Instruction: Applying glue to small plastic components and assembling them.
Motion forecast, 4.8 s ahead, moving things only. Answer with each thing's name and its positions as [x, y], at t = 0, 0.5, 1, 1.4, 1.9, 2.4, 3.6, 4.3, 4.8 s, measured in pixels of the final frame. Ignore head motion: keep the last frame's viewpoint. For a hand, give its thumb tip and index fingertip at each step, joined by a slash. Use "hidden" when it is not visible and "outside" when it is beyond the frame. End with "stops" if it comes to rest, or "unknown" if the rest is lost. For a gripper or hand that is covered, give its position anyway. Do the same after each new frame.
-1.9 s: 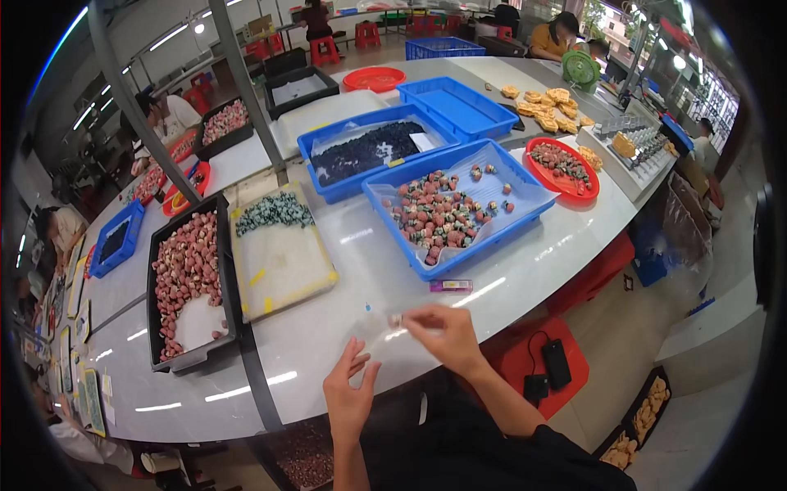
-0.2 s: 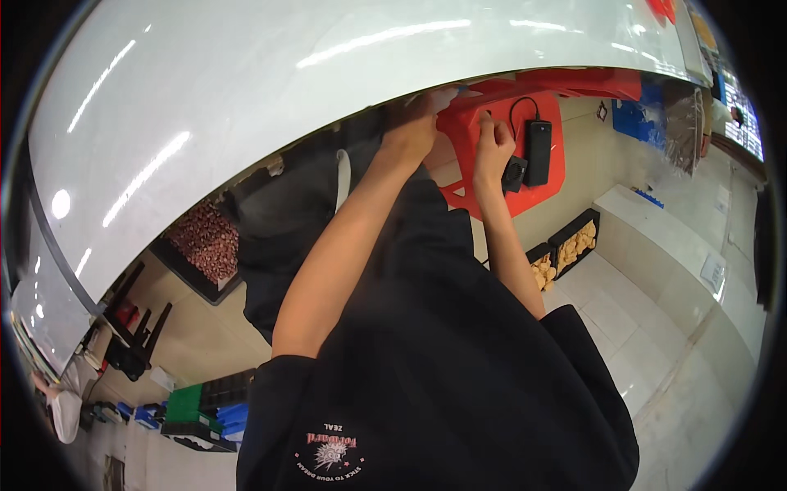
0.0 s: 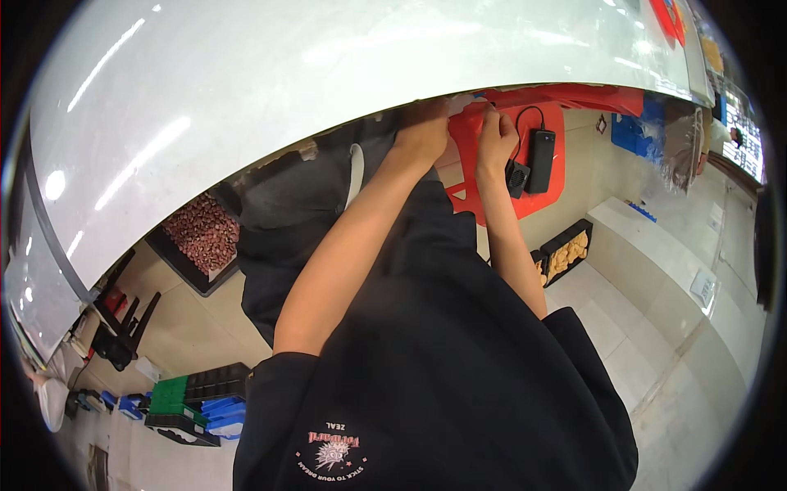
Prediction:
left hand: [447, 121]/[442, 97] [450, 119]/[443, 88] [454, 122]/[447, 93] [448, 123]/[453, 89] [449, 125]/[446, 94] [452, 135]/[449, 105] [448, 133]/[463, 105] [453, 129]/[453, 100] [456, 129]/[453, 98]
right hand: [489, 109]/[482, 116] [493, 107]/[484, 114] [483, 120]/[475, 135] [427, 166]/[427, 172] [425, 168]/[426, 176] [428, 167]/[432, 180] [501, 135]/[487, 145] [500, 114]/[491, 122] [499, 113]/[492, 122]

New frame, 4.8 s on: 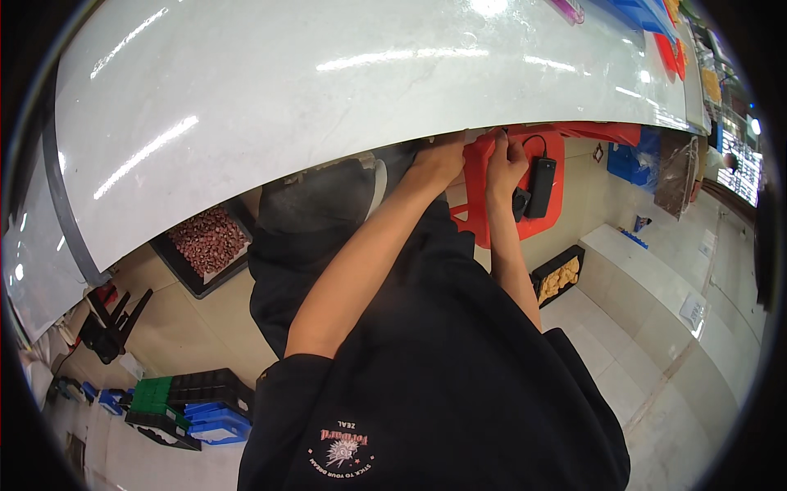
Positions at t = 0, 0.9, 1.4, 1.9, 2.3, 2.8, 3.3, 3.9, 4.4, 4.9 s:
translucent glue bottle with blue nozzle: [472, 135] [471, 135] [471, 135] [465, 141] [461, 142] [474, 195] [236, 82] [414, 2] outside outside
red lighter: [504, 135] [503, 134] [503, 133] [475, 172] [455, 199] [469, 163] outside outside outside outside
left hand: [462, 147]/[462, 117] [460, 144]/[460, 118] [456, 140]/[468, 121] [453, 150]/[465, 128] [443, 158]/[458, 135] [479, 218]/[485, 176] [277, 111]/[193, 30] unknown
right hand: [503, 134]/[495, 142] [500, 133]/[493, 139] [500, 134]/[493, 139] [498, 160]/[492, 165] [454, 201]/[453, 203] [559, 189]/[567, 179] [457, 26]/outside [402, 23]/outside [457, 3]/outside [435, 12]/outside

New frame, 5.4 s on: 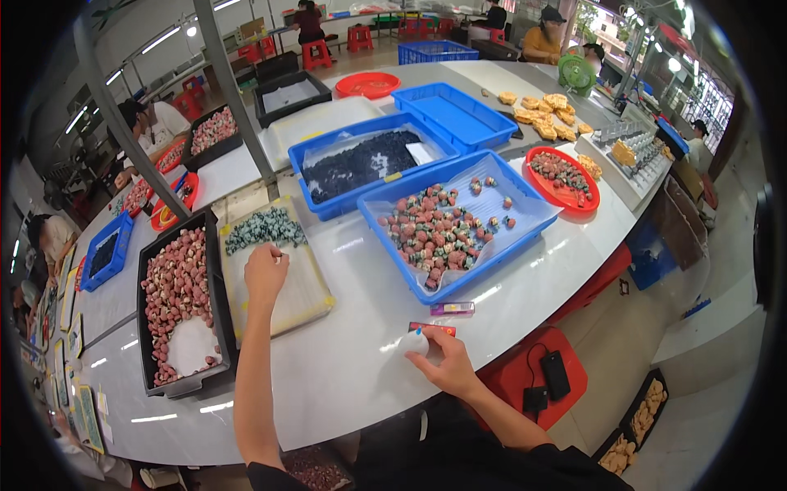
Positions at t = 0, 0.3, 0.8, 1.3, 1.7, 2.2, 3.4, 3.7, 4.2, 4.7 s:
translucent glue bottle with blue nozzle: [416, 344] [423, 341] [431, 377] [438, 403] [425, 419] [418, 417] [421, 423] [419, 425] [420, 423] [377, 359]
pink-haired figurine head: [278, 258] [293, 307] [337, 413] [342, 420] [347, 418] [353, 418] [363, 424] [359, 424] [357, 424] [331, 410]
left hand: [286, 259]/[276, 258] [358, 381]/[348, 372] [340, 410]/[335, 399] [324, 421]/[339, 413] [342, 423]/[341, 408] [355, 423]/[352, 406] [358, 429]/[366, 409] [353, 429]/[363, 409] [349, 430]/[359, 409] [320, 414]/[330, 394]
right hand: [410, 356]/[417, 335] [418, 353]/[422, 330] [427, 384]/[429, 361] [435, 416]/[435, 388] [424, 434]/[418, 407] [416, 430]/[413, 403] [415, 443]/[417, 401] [412, 442]/[415, 403] [414, 444]/[418, 406] [375, 366]/[382, 336]

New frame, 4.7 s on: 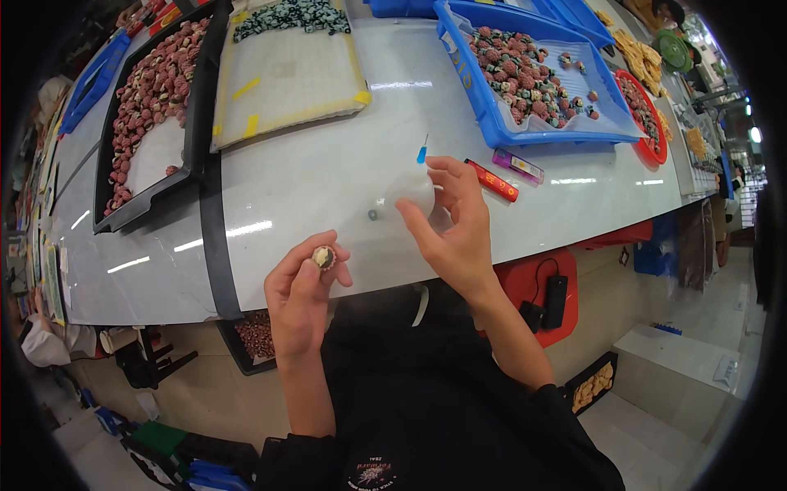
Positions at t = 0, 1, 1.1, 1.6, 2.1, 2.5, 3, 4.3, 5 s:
translucent glue bottle with blue nozzle: [413, 194] [409, 178] stops
pink-haired figurine head: [323, 258] [315, 272] [333, 282] [391, 296] [416, 316] [418, 320] [430, 324] hidden hidden
small teal figurine body: [373, 215] [379, 241] [383, 246] [406, 276] [436, 315] [436, 319] [443, 339] hidden hidden
left hand: [306, 262]/[327, 233] [294, 277]/[324, 248] [315, 286]/[341, 258] [374, 299]/[393, 270] [413, 335]/[418, 295] [424, 336]/[420, 297] [427, 330]/[437, 272] [178, 142]/[173, 131] [190, 137]/[179, 118]
right hand: [404, 205]/[428, 164] [392, 246]/[382, 231] [394, 270]/[384, 253] [427, 314]/[426, 286] [439, 322]/[450, 312] [436, 326]/[447, 323] [425, 350]/[434, 294] [517, 178]/[520, 155] [504, 213]/[507, 200]

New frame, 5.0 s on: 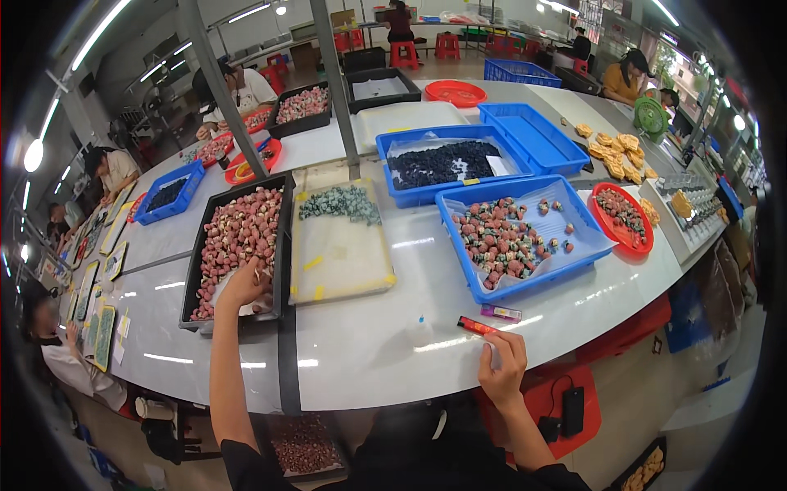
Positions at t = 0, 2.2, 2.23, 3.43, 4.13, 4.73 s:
translucent glue bottle with blue nozzle: [421, 335] [421, 335] [421, 335] [446, 349] [470, 375] [474, 375]
left hand: [266, 283]/[258, 266] [349, 222]/[343, 216] [350, 224]/[344, 218] [378, 408]/[371, 383] [389, 375]/[386, 368] [390, 378]/[387, 370]

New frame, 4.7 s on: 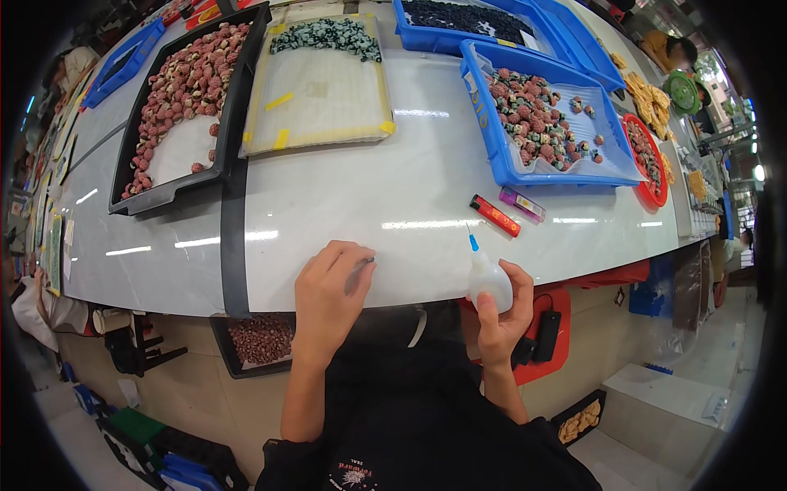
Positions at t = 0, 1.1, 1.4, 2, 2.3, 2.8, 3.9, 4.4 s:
translucent glue bottle with blue nozzle: [489, 282] [484, 294] [481, 294] [481, 296] [482, 294] [480, 300] [432, 338] [447, 343]
pink-haired figurine head: hidden hidden hidden hidden hidden [317, 266] [358, 297] [380, 305]
left hand: [370, 267]/[368, 257] [324, 285]/[335, 258] [354, 273]/[358, 254] [360, 266]/[361, 255] [362, 266]/[365, 250] [325, 274]/[332, 251] [350, 305]/[355, 283] [374, 313]/[378, 291]
right hand: [481, 293]/[503, 264] [481, 303]/[506, 275] [482, 303]/[503, 275] [484, 306]/[504, 277] [485, 305]/[503, 276] [483, 309]/[503, 280] [431, 347]/[449, 306] [442, 338]/[495, 287]

